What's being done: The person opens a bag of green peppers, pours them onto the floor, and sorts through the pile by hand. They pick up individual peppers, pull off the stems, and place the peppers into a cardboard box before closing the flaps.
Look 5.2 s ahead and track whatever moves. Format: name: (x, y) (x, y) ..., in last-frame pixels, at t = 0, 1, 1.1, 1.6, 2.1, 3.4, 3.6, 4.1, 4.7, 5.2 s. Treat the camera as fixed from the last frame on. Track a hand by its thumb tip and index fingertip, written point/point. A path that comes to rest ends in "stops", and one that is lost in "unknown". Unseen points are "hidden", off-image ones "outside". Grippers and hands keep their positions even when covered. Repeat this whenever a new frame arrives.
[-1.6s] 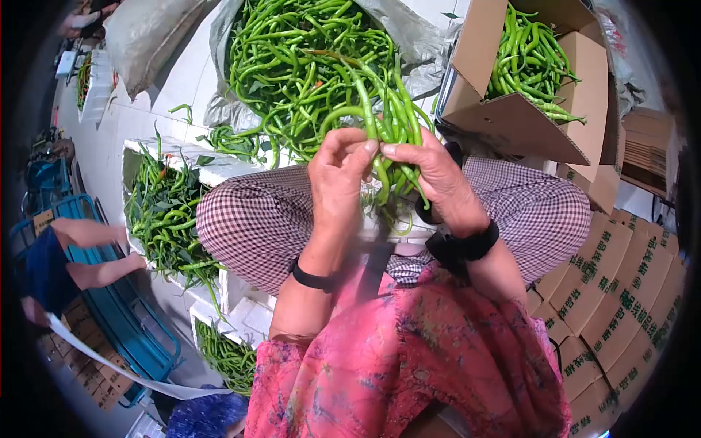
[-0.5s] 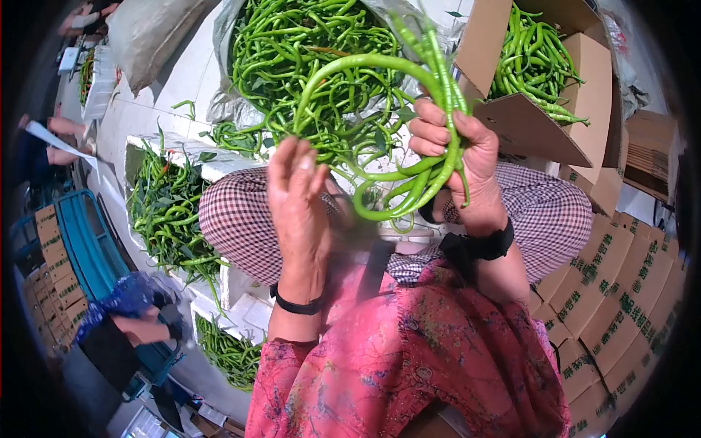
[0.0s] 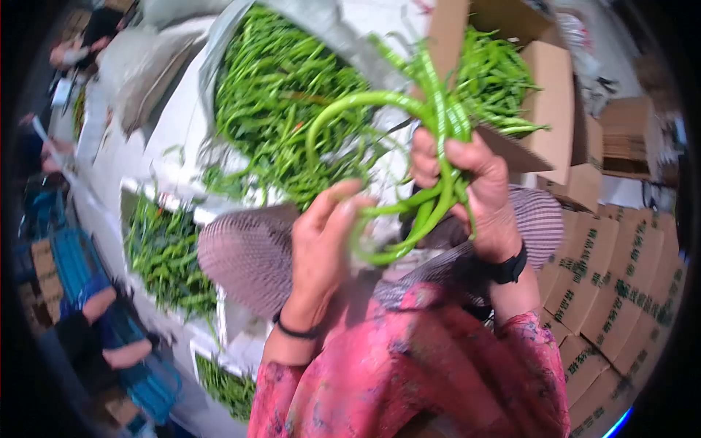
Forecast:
open cardboard box: (495, 93) (495, 93) (495, 93) (495, 93) (495, 93) (495, 93) (495, 92) (490, 107) stops
bunch of green peppers: (429, 148) (511, 54) (508, 69) (496, 78) (496, 78) hidden hidden hidden hidden hidden
left hand: (348, 205)/(355, 187) (209, 164)/(215, 157) (217, 163)/(223, 158) (253, 183)/(258, 179) (264, 192)/(269, 189) (274, 197)/(277, 195) (281, 200)/(287, 201) (296, 191)/(301, 194) (298, 178)/(303, 183) (304, 176)/(309, 180)
right hand: (457, 143)/(419, 113) (519, 57)/(510, 49) (519, 60)/(514, 55) (517, 59)/(523, 48) (504, 35)/(506, 34) (559, 110)/(572, 100) (558, 132)/(554, 133) (552, 158)/(540, 155) (579, 150)/(583, 167) (576, 97)/(577, 94)

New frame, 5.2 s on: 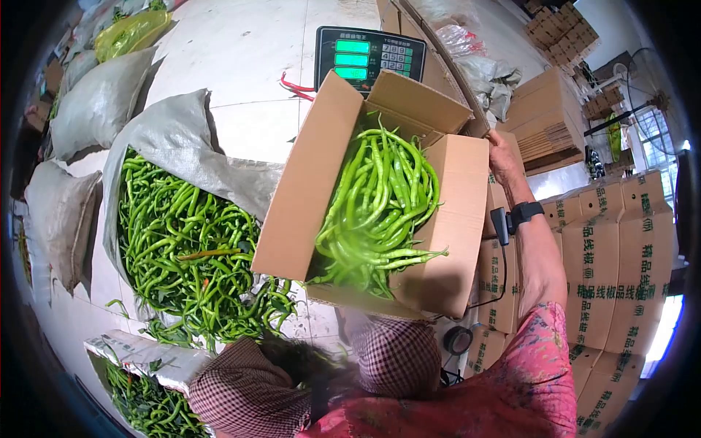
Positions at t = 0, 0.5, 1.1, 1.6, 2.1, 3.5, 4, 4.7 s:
bunch of green peppers: hidden hidden hidden hidden (199, 301) (171, 320) (149, 333) (131, 416)
small bunch of green peppers: hidden hidden hidden hidden hidden (189, 309) (170, 315) (195, 363)
left hand: (229, 329)/(235, 329) (230, 330)/(236, 330) (228, 351)/(234, 350) (192, 326)/(185, 316) (194, 309)/(198, 306) (181, 321)/(178, 305) (165, 341)/(151, 318) (135, 418)/(116, 388)
right hand: (477, 141)/(477, 133) (479, 196)/(475, 195) (453, 311)/(449, 303) (330, 427)/(332, 429) (272, 318)/(270, 317) (188, 315)/(182, 308) (163, 331)/(152, 319) (185, 372)/(187, 365)

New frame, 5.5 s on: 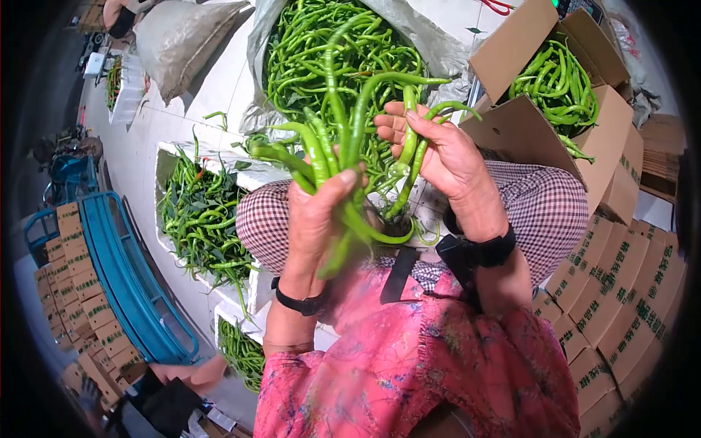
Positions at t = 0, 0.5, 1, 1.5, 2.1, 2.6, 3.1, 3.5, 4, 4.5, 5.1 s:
bunch of green peppers: (334, 170) (337, 179) (335, 186) (347, 188) (366, 190) (400, 165) (408, 205) (399, 196) (399, 196) (414, 195) (429, 179)
small bunch of green peppers: (414, 142) (409, 126) (419, 122) (500, 122) (539, 109) (485, 134) (483, 139) (486, 137) (549, 122) (625, 89) (569, 108)
left hand: (352, 174)/(345, 149) (361, 172)/(358, 159) (338, 170)/(347, 148) (352, 185)/(363, 150) (390, 192)/(385, 160) (441, 173)/(437, 153) (411, 157)/(425, 156) (407, 166)/(410, 153) (404, 167)/(412, 150) (410, 158)/(420, 145) (432, 148)/(434, 144)
right hand: (413, 113)/(390, 105) (399, 128)/(392, 112) (408, 119)/(403, 102) (503, 108)/(497, 81) (532, 100)/(532, 76) (479, 136)/(479, 110) (507, 125)/(478, 104) (502, 129)/(472, 127) (577, 103)/(547, 75) (648, 62)/(635, 41) (610, 124)/(603, 114)

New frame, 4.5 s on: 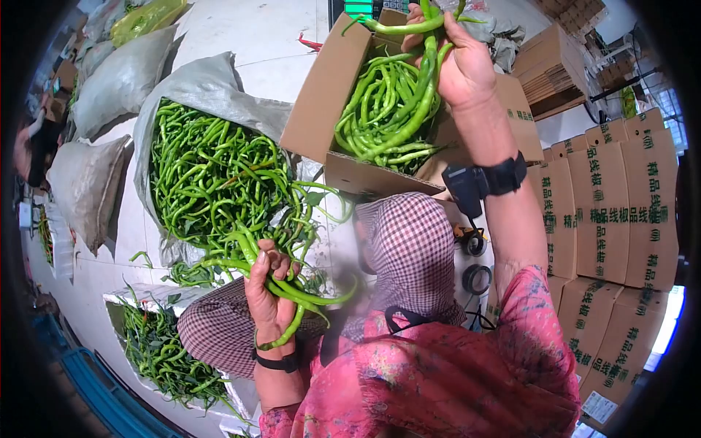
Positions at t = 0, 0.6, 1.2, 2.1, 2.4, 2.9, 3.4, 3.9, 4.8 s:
bunch of green peppers: (279, 281) (288, 267) (295, 246) (302, 272) (295, 263) (303, 251) (307, 256) (288, 262) (310, 256)
small bunch of green peppers: (425, 68) (393, 122) hidden hidden hidden hidden hidden hidden hidden
left hand: (260, 256)/(266, 241) (281, 235)/(284, 229) (283, 232)/(297, 206) (261, 253)/(280, 231) (266, 251)/(285, 229) (287, 253)/(288, 239) (177, 291)/(174, 276) (217, 346)/(198, 324) (251, 294)/(260, 279)
right hand: (447, 15)/(421, 8) (440, 107)/(434, 100) (423, 158)/(412, 148) (321, 234)/(315, 233) (293, 272)/(293, 252) (297, 258)/(286, 252) (298, 264)/(289, 256) (280, 285)/(270, 273) (299, 271)/(290, 266)

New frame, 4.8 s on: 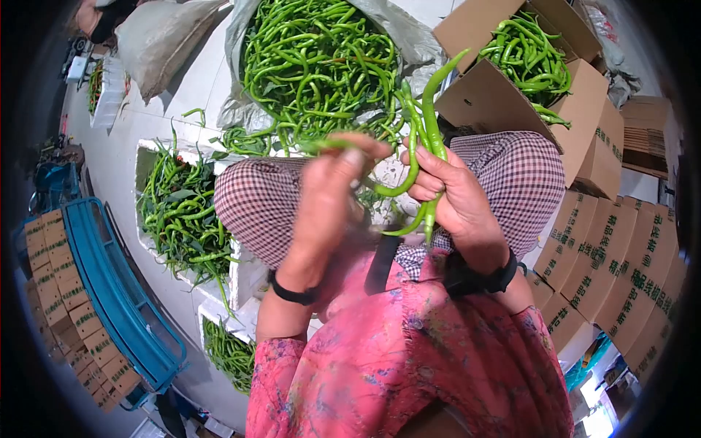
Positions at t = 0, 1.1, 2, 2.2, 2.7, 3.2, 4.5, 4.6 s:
bunch of green peppers: (423, 148) (588, 71) (563, 57) (563, 57) hidden hidden hidden hidden
left hand: (357, 150)/(370, 141) (406, 99)/(408, 84) (441, 99)/(443, 94) (445, 98)/(447, 94) (398, 78)/(401, 71) (271, 99)/(276, 93) (376, 141)/(381, 138) (383, 116)/(389, 122)
right hand: (421, 151)/(407, 144) (602, 53)/(581, 38) (600, 84)/(594, 80) (599, 89)/(591, 81) (597, 111)/(590, 105) (593, 163)/(583, 156) (408, 136)/(411, 137) (403, 134)/(407, 134)

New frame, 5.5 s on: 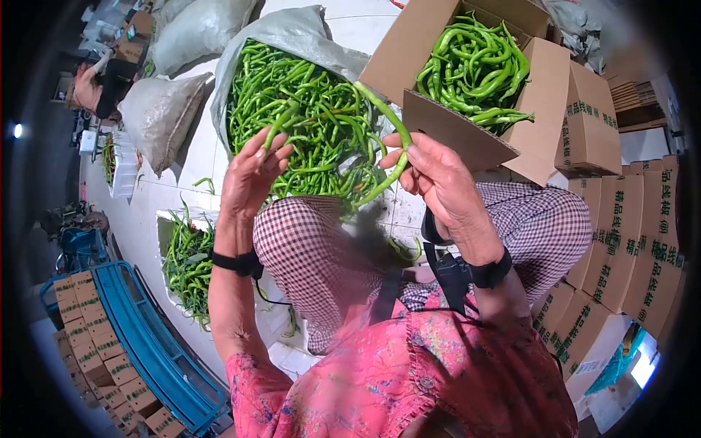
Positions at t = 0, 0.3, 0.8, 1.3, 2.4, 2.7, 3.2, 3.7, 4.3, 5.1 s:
open cardboard box: (469, 82) (469, 82) (469, 82) (469, 82) (469, 96) (467, 93) (492, 73) (493, 82) (480, 76) (482, 84)
short green pepper: (279, 123) (248, 99) hidden hidden hidden hidden hidden hidden hidden hidden
curved green pepper: (403, 140) (444, 164) (455, 141) (173, 185) hidden hidden hidden hidden hidden hidden
left hand: (261, 150)/(271, 129) (233, 148)/(236, 116) (449, 152)/(443, 126) (187, 204)/(188, 203) (346, 239)/(348, 235) (324, 126)/(330, 126) (427, 49)/(428, 55) (420, 60)/(424, 58) (424, 42)/(420, 48) (432, 62)/(428, 65)
right hand: (413, 147)/(388, 143) (457, 178)/(427, 168) (464, 187)/(445, 166) (591, 172)/(580, 161) (542, 118)/(539, 119) (544, 116)/(540, 117) (559, 109)/(552, 109) (559, 95)/(550, 100) (554, 76)/(545, 79) (537, 47)/(543, 53)

